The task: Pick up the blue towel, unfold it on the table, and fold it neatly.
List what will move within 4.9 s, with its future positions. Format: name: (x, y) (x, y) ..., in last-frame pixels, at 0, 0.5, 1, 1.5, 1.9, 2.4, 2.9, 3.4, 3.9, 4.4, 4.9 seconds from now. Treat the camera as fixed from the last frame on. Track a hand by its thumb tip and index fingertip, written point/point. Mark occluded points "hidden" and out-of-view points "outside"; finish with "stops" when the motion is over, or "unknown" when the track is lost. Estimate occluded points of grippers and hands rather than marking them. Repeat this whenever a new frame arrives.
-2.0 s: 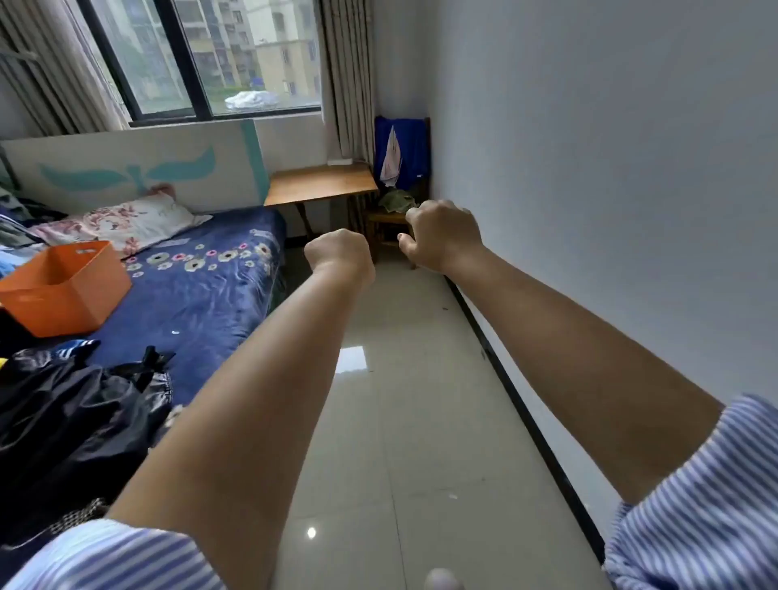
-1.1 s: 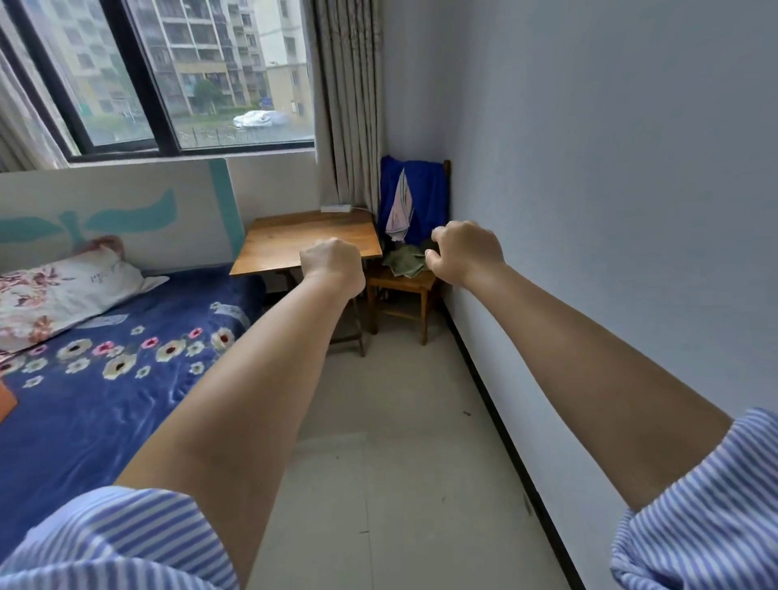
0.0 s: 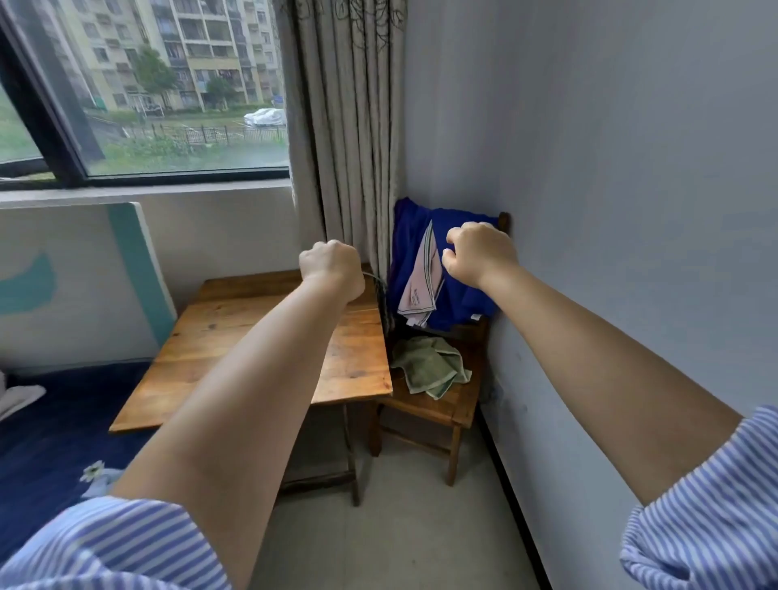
blue towel: (456, 286) (456, 286) (456, 286) (460, 259) (459, 245) (439, 196) (310, 234) (243, 304) (264, 373) (257, 370) (256, 368)
left hand: (341, 271)/(341, 268) (384, 224)/(382, 227) (420, 212)/(418, 217) (437, 222)/(433, 230) (434, 205)/(433, 207) (406, 153)/(411, 157) (262, 193)/(266, 194) (190, 273)/(193, 273) (214, 364)/(215, 364) (211, 370)/(208, 363) (193, 369)/(195, 360)
right hand: (448, 243)/(452, 241) (477, 217)/(482, 223) (481, 211)/(487, 217) (493, 225)/(491, 231) (488, 209)/(490, 217) (457, 154)/(458, 164) (326, 176)/(328, 181) (263, 255)/(265, 258) (293, 362)/(293, 369) (269, 358)/(277, 347) (278, 351)/(279, 354)

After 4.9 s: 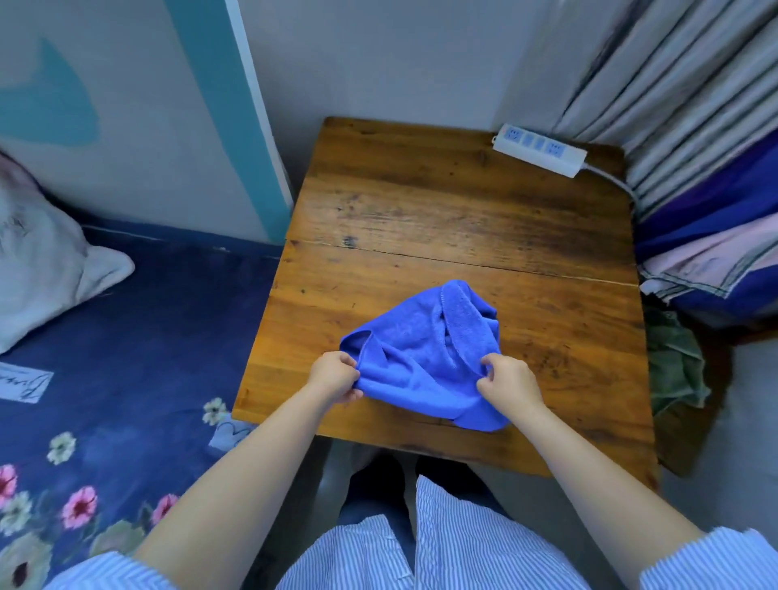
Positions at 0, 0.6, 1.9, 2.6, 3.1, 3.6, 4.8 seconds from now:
blue towel: (428, 354) (447, 339) (476, 24) (440, 277) (426, 347) (428, 343) (451, 319)
left hand: (350, 375)/(356, 370) (344, 298)/(345, 301) outside (336, 301)/(337, 304) (320, 397)/(313, 394) (351, 287)/(347, 291) (397, 212)/(398, 218)
right hand: (490, 377)/(483, 370) (562, 347)/(550, 338) outside (545, 335)/(531, 330) (524, 417)/(522, 419) (487, 297)/(484, 305) (572, 260)/(563, 257)

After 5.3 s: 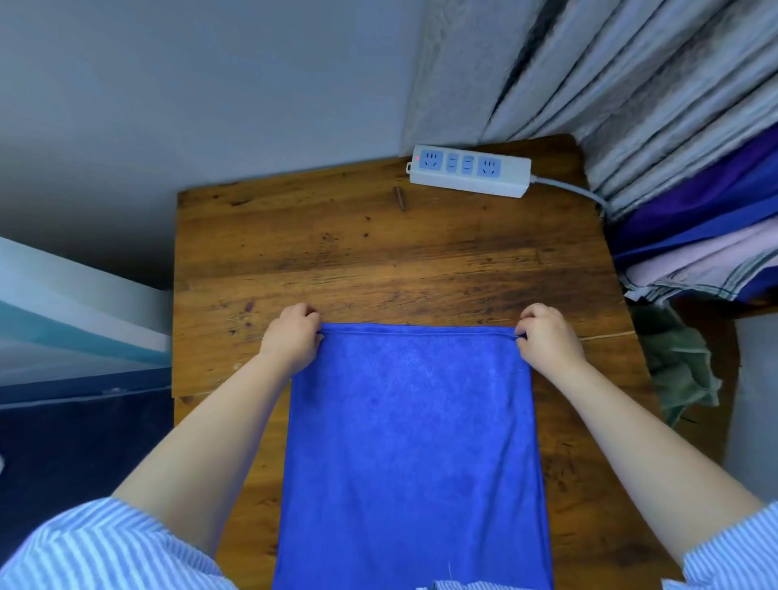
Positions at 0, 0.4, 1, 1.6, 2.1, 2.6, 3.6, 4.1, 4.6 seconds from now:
blue towel: (416, 456) (415, 453) (413, 471) (413, 521) (365, 583) outside (260, 359) (354, 415) (359, 431)
left hand: (317, 329)/(311, 327) (326, 336)/(320, 336) (304, 331)/(297, 335) (276, 401)/(277, 387) (37, 456)/(32, 450) outside outside (233, 546)/(243, 534) outside/(256, 566)
right hand: (523, 331)/(518, 330) (521, 337)/(513, 337) (526, 348)/(527, 354) (556, 395)/(572, 406) (691, 420)/(636, 376) outside (542, 322)/(520, 286) (509, 515)/(503, 505) (494, 557)/(504, 546)

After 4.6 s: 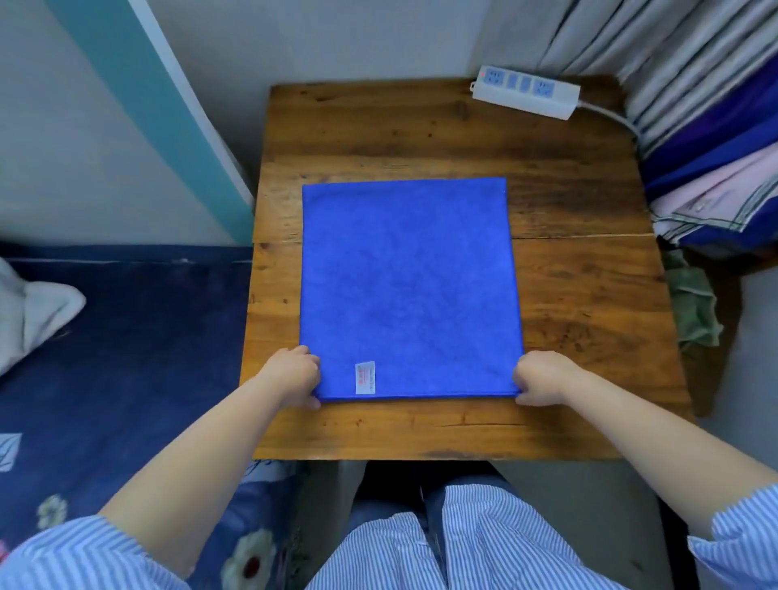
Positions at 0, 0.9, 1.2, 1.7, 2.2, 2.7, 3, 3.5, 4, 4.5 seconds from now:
blue towel: (410, 287) (409, 284) (409, 284) (409, 284) (409, 284) (409, 284) (409, 284) (405, 284) (404, 279) (408, 304)
left hand: (323, 395)/(312, 380) (373, 210)/(371, 192) (354, 208)/(348, 186) (334, 203)/(315, 183) (392, 279)/(383, 253) (347, 346)/(336, 323) (360, 381)/(348, 364) (344, 415)/(346, 402) (348, 391)/(348, 390) (348, 375)/(348, 382)
right hand: (516, 388)/(524, 386) (396, 214)/(392, 189) (431, 205)/(433, 179) (494, 186)/(510, 164) (421, 300)/(422, 273) (488, 331)/(495, 302) (460, 403)/(456, 376) (469, 384)/(455, 385) (472, 368)/(467, 370) (483, 362)/(478, 369)

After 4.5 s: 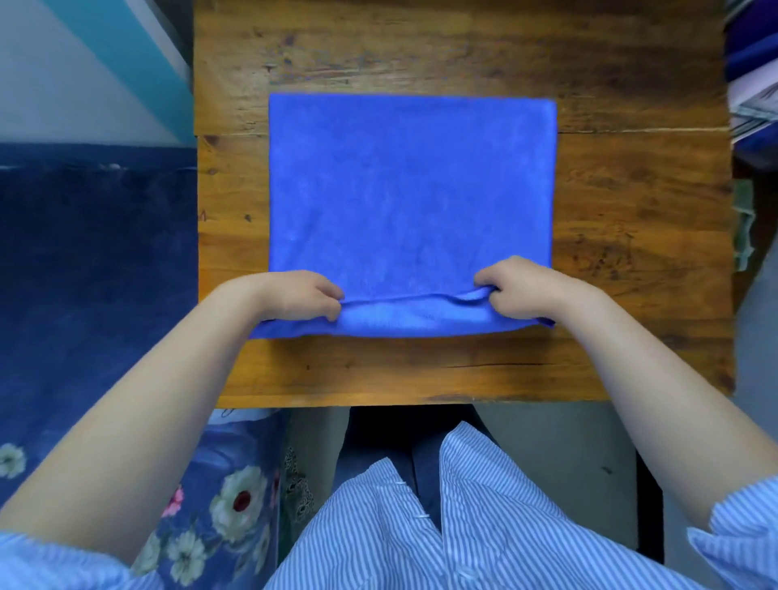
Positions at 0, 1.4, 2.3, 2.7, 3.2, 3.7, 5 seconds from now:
blue towel: (411, 219) (412, 242) (409, 238) (409, 238) (409, 238) (409, 238) (538, 244)
left hand: (335, 310)/(336, 319) (286, 162)/(287, 177) (379, 221)/(371, 189) (330, 228)/(312, 195) (352, 291)/(332, 263) (332, 288)/(316, 254) (560, 128)/(571, 122)
right hand: (502, 292)/(499, 301) (531, 173)/(518, 179) (408, 215)/(405, 175) (500, 207)/(514, 172) (398, 321)/(403, 284) (527, 302)/(555, 272) (657, 178)/(646, 168)

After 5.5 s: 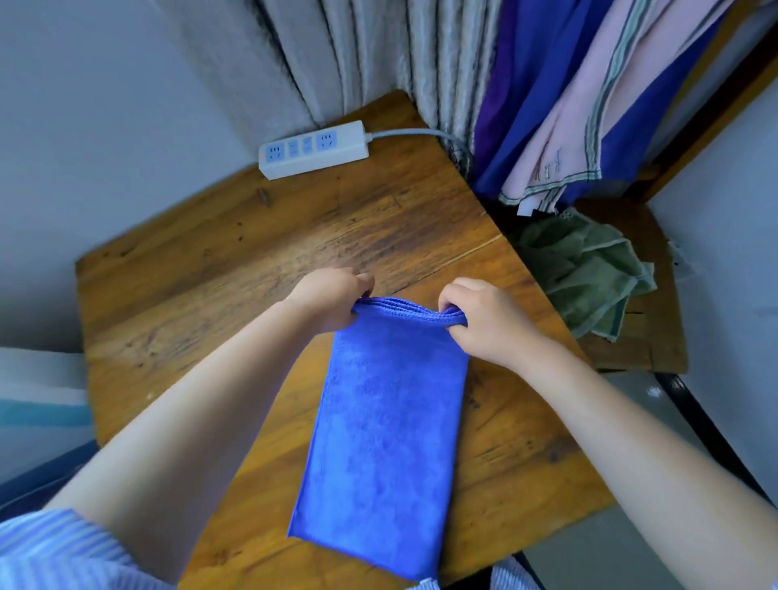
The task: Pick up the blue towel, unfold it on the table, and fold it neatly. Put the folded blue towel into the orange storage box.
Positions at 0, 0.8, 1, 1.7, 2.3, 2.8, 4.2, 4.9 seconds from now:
blue towel: (387, 432) (373, 491) (377, 481) (382, 482) (382, 482) (384, 489) hidden hidden
left hand: (347, 303)/(357, 290) (283, 582)/(293, 561) (309, 555)/(309, 529) (363, 434)/(335, 392) (313, 520)/(290, 508) (305, 550)/(299, 562) unknown
right hand: (454, 320)/(443, 317) outside outside (400, 463)/(412, 405) (340, 447)/(320, 418) (322, 455)/(309, 446) unknown

